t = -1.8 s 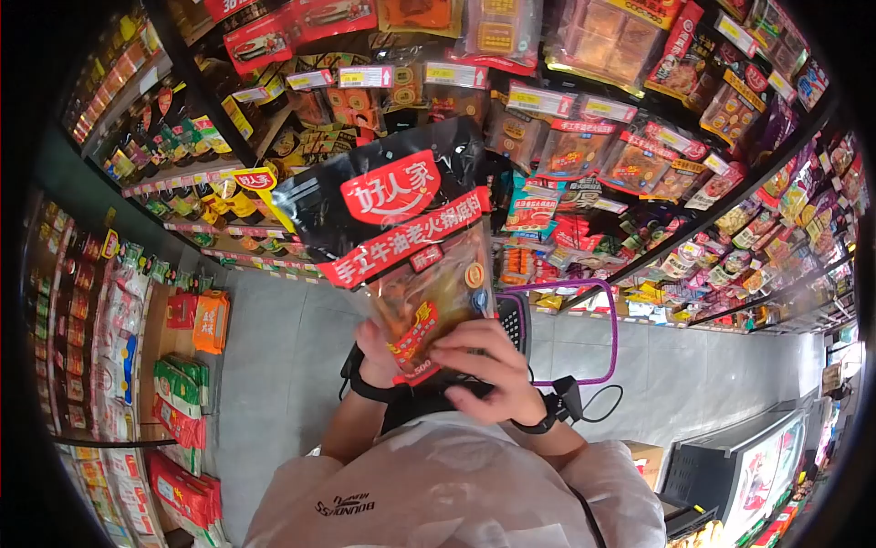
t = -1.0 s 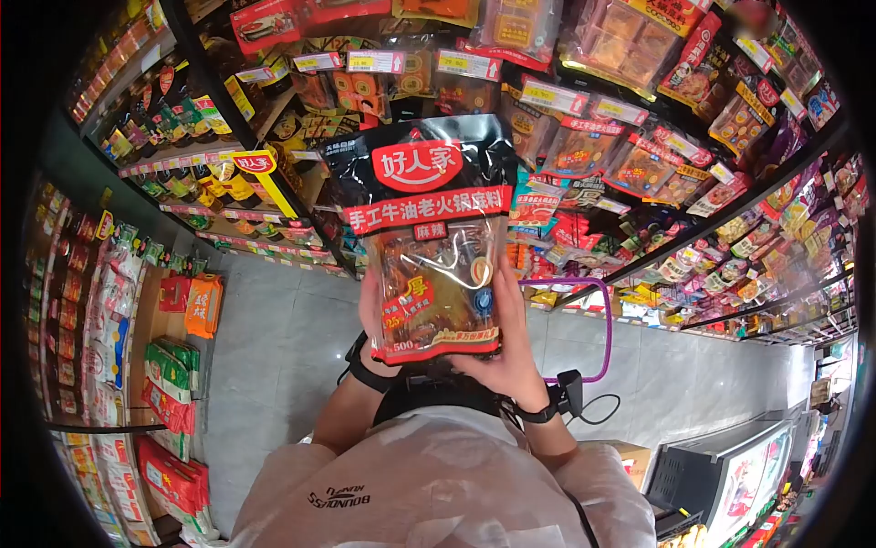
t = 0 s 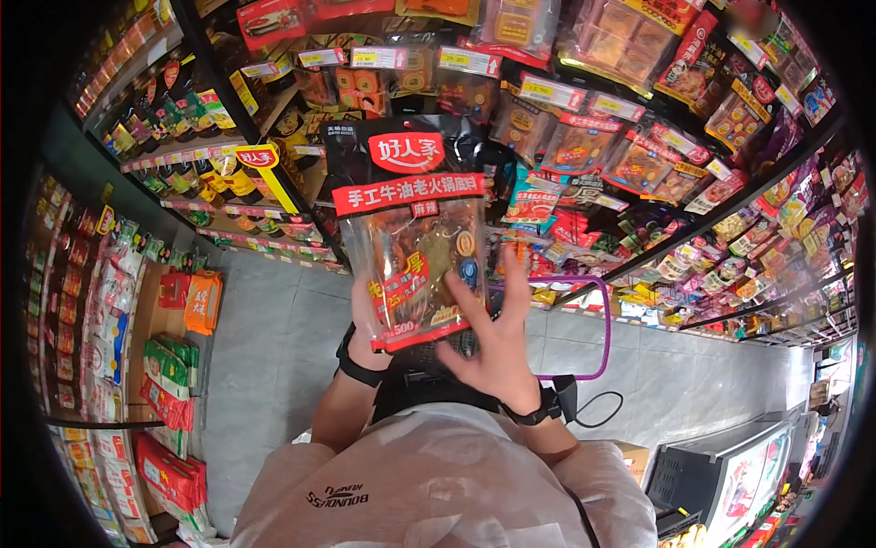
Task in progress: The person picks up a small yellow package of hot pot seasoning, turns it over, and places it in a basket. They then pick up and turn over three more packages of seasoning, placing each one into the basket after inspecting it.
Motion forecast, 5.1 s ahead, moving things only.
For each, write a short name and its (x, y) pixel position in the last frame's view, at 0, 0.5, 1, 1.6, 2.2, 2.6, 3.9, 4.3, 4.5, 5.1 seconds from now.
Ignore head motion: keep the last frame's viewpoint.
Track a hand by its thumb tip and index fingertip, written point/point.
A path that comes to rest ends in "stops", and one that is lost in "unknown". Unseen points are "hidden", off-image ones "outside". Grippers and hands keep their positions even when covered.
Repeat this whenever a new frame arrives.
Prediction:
black and red hot pot seasoning pouch: (413, 233) (470, 237) (481, 227) (469, 225) (459, 232) (434, 279) (462, 353) (460, 325) stops
left hand: (367, 253)/(415, 235) (441, 281)/(402, 215) (437, 299)/(442, 265) (427, 288)/(434, 263) (426, 286)/(430, 261) (443, 311)/(443, 284) (400, 367)/(404, 372) (385, 379)/(390, 385) (386, 379)/(390, 385) (396, 316)/(402, 320)
right hand: (444, 338)/(464, 274) (456, 324)/(485, 272) (515, 296)/(509, 260) (506, 283)/(496, 252) (497, 279)/(487, 253) (483, 308)/(481, 273) (459, 324)/(462, 326) (447, 312)/(448, 313) (416, 318)/(415, 317) (451, 299)/(449, 298)

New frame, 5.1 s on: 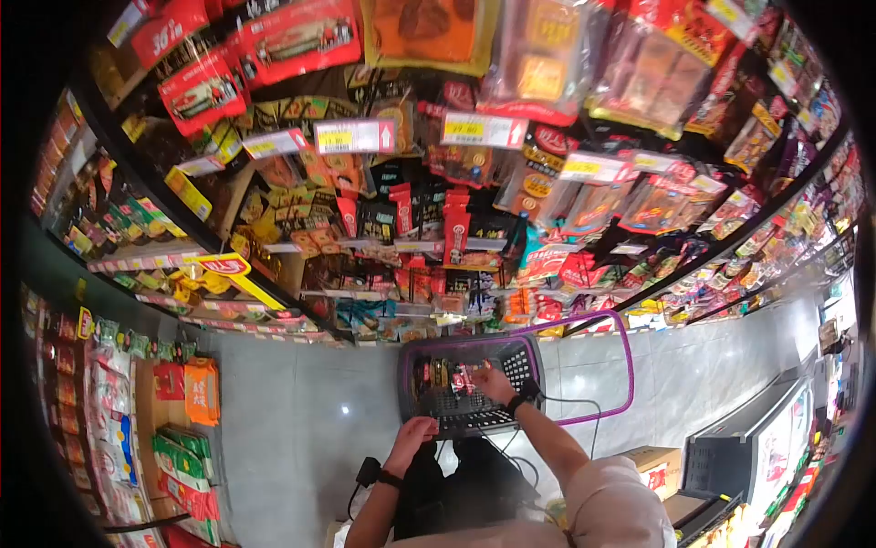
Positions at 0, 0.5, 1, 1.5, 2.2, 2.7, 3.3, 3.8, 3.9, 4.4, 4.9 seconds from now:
black and red hot pot seasoning pouch: (463, 155) (463, 155) (446, 145) (442, 169) (441, 280) (417, 328) (434, 342) (343, 384) (340, 389) (370, 403) (397, 370)
left hand: (426, 421)/(433, 422) (406, 401)/(415, 401) (351, 405)/(362, 403) (354, 378)/(366, 376) (424, 313)/(409, 281) (400, 372)/(375, 323) (424, 415)/(357, 352) (347, 420)/(387, 378) (344, 419)/(379, 377) (349, 447)/(386, 396) (386, 401)/(367, 376)
right hand: (476, 381)/(473, 380) (497, 226)/(507, 206) (458, 175)/(481, 156) (479, 185)/(480, 180) (487, 307)/(482, 303) (473, 380)/(487, 323) (472, 402)/(498, 348) (413, 480)/(393, 446) (435, 450)/(439, 406) (454, 456)/(454, 396) (460, 432)/(473, 370)

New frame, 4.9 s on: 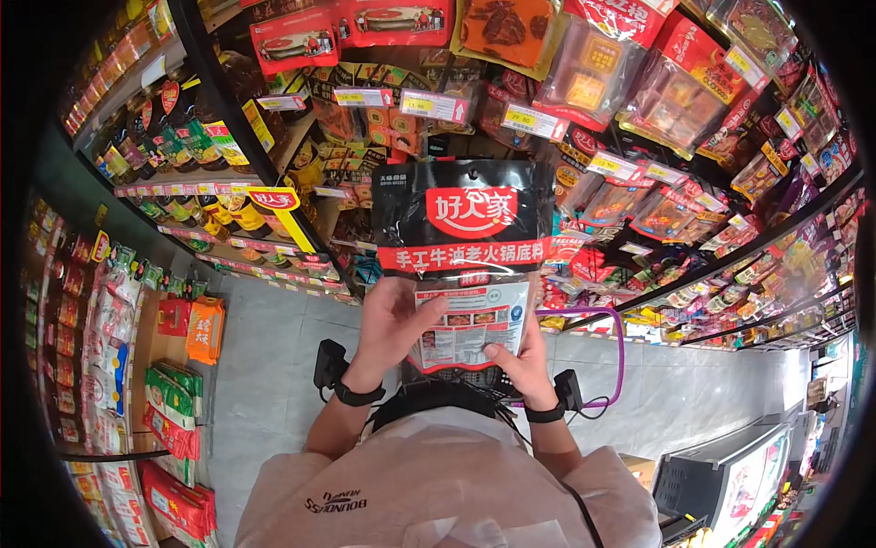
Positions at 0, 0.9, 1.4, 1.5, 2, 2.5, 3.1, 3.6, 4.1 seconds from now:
black and red hot pot seasoning pouch: (464, 267) (463, 270) (448, 278) (442, 279) (420, 278) (410, 278) (419, 280) (483, 214) (456, 189)
left hand: (440, 302)/(428, 281) (389, 258)/(410, 256) (374, 264)/(389, 269) (374, 267)/(385, 271) (360, 267)/(365, 270) (347, 265)/(358, 271) (351, 265)/(368, 271) (436, 319)/(423, 258) (400, 307)/(358, 231)
right hand: (486, 348)/(503, 298) (481, 350)/(498, 301) (469, 357)/(486, 308) (466, 356)/(481, 307) (447, 356)/(463, 305) (442, 356)/(456, 306) (446, 358)/(461, 312) (502, 309)/(525, 263) (515, 300)/(530, 235)

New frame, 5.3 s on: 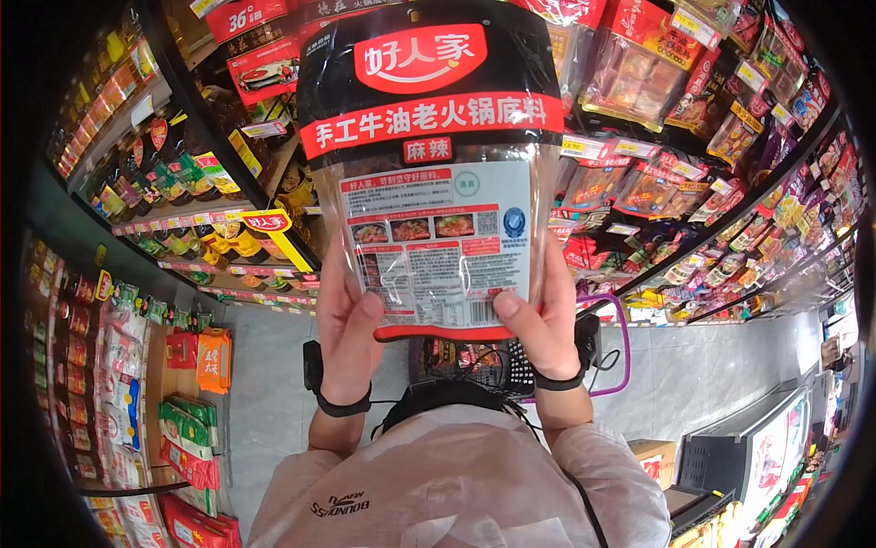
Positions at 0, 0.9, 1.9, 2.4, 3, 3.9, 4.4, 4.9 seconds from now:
black and red hot pot seasoning pouch: (431, 167) (492, 179) (590, 245) (601, 273) (535, 274) (417, 238) (434, 224) (458, 221)
left hand: (373, 296)/(347, 224) (461, 322)/(400, 227) (547, 358)/(529, 280) (568, 381)/(548, 314) (513, 387)/(476, 318) (382, 347)/(360, 272) (393, 339)/(373, 258) (414, 340)/(390, 260)
right hand: (494, 301)/(515, 220) (558, 293)/(561, 229) (617, 332)/(617, 276) (628, 352)/(628, 305) (575, 356)/(573, 304) (454, 325)/(464, 283) (470, 316)/(485, 271) (492, 312)/(502, 263)

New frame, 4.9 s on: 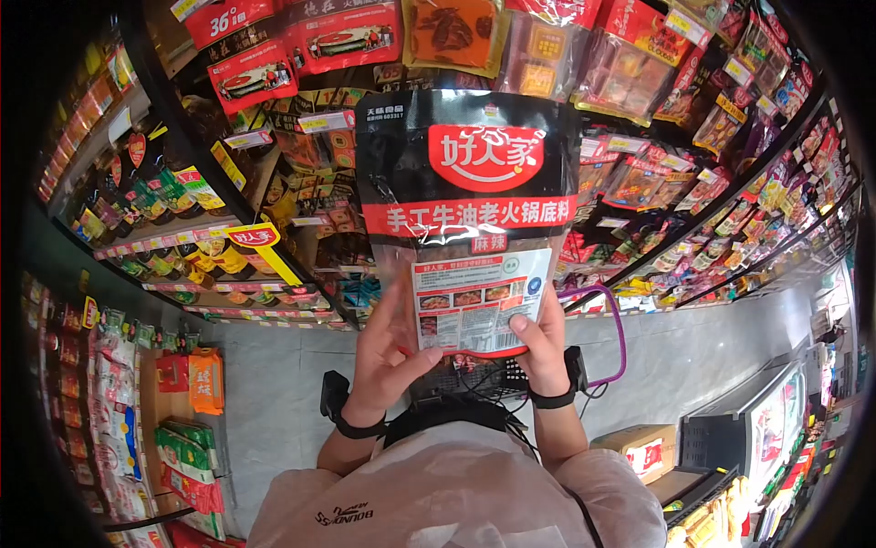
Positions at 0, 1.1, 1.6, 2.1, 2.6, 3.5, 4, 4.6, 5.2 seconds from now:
black and red hot pot seasoning pouch: (472, 229) (442, 225) (426, 216) (430, 215) (433, 222) (433, 228) (435, 231) (424, 258) (466, 363)
left hand: (434, 354)/(404, 273) (405, 355)/(369, 271) (387, 342)/(351, 260) (390, 339)/(358, 259) (392, 349)/(359, 264) (392, 362)/(359, 272) (393, 366)/(360, 277) (411, 345)/(393, 295) (441, 379)/(439, 355)
right hand: (512, 318)/(517, 268) (497, 326)/(497, 271) (483, 311)/(486, 255) (484, 310)/(486, 257) (487, 320)/(489, 264) (488, 331)/(490, 274) (490, 337)/(493, 279) (468, 353)/(477, 302) (496, 359)/(495, 347)

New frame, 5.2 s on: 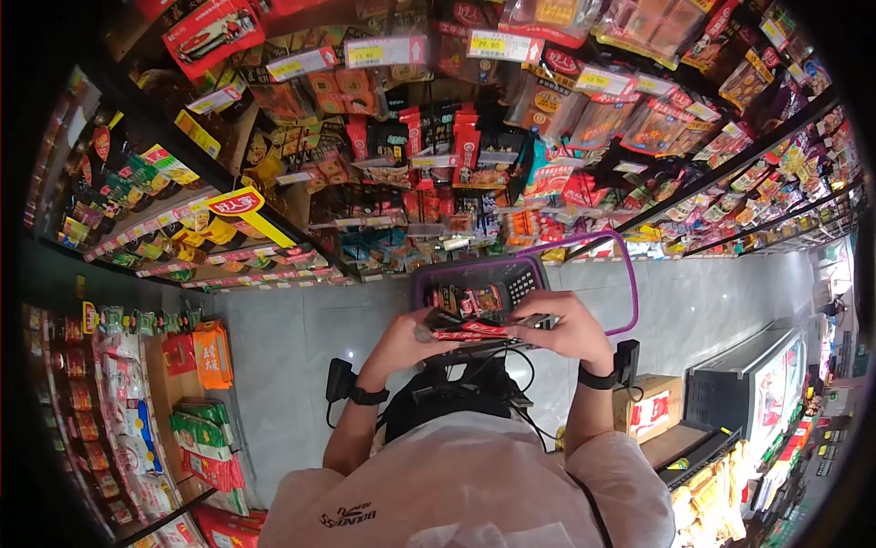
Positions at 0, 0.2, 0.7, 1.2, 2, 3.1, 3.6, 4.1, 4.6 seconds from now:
black and red hot pot seasoning pouch: (479, 327) (471, 327) (472, 310) (481, 300) stops
black and red hot pot seasoning pouch: (469, 55) (469, 55) (469, 55) (469, 55) (469, 55) (460, 51) (458, 48) (468, 67) (479, 106)
left hand: (452, 347)/(449, 320) (460, 346)/(456, 316) (430, 374)/(427, 367) (437, 394)/(437, 393) (438, 347)/(439, 346) (393, 338)/(393, 337) (401, 333)/(401, 332) (408, 336)/(408, 333) (416, 334)/(415, 330)
right hand: (516, 329)/(515, 315) (504, 319)/(510, 315) (478, 314)/(479, 314) (484, 300)/(487, 302) (463, 319)/(461, 317) (464, 62)/(475, 57) (445, 70)/(454, 63) (492, 83)/(484, 84) (509, 137)/(507, 129)

